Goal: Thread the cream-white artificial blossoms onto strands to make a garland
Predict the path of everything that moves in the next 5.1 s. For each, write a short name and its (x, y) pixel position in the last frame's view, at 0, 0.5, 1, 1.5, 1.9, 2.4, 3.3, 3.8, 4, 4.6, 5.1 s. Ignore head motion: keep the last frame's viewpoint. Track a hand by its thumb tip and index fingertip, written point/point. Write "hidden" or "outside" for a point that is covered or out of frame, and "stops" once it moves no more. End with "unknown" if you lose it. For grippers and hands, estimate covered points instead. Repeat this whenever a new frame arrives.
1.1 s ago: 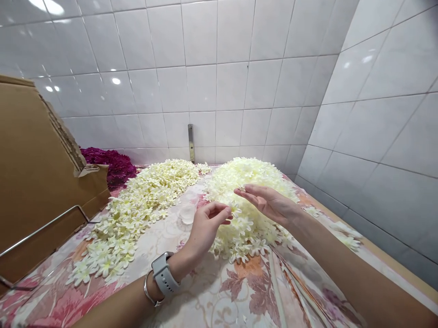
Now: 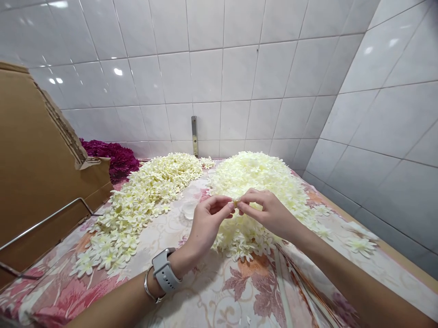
small cream-white artificial blossom: (235, 203) (233, 207) (239, 208) (239, 203) (240, 200) (237, 203) (238, 201) (242, 203) (245, 208) (246, 197) hidden
left hand: (238, 203)/(236, 203) (236, 202)/(236, 204) (243, 209)/(239, 213) (231, 198)/(230, 203) (242, 211)/(244, 203) (238, 205)/(235, 200) (236, 201)/(236, 202) (240, 202)/(241, 205) (250, 213)/(249, 212) (227, 195)/(226, 199) (225, 191)/(225, 186)
right hand: (236, 203)/(237, 216) (232, 206)/(239, 216) (232, 207)/(243, 220) (256, 184)/(250, 181) (240, 199)/(241, 208) (236, 205)/(230, 213) (239, 203)/(241, 217) (241, 206)/(262, 223) (245, 208)/(256, 228) (245, 202)/(257, 211) (255, 190)/(250, 182)

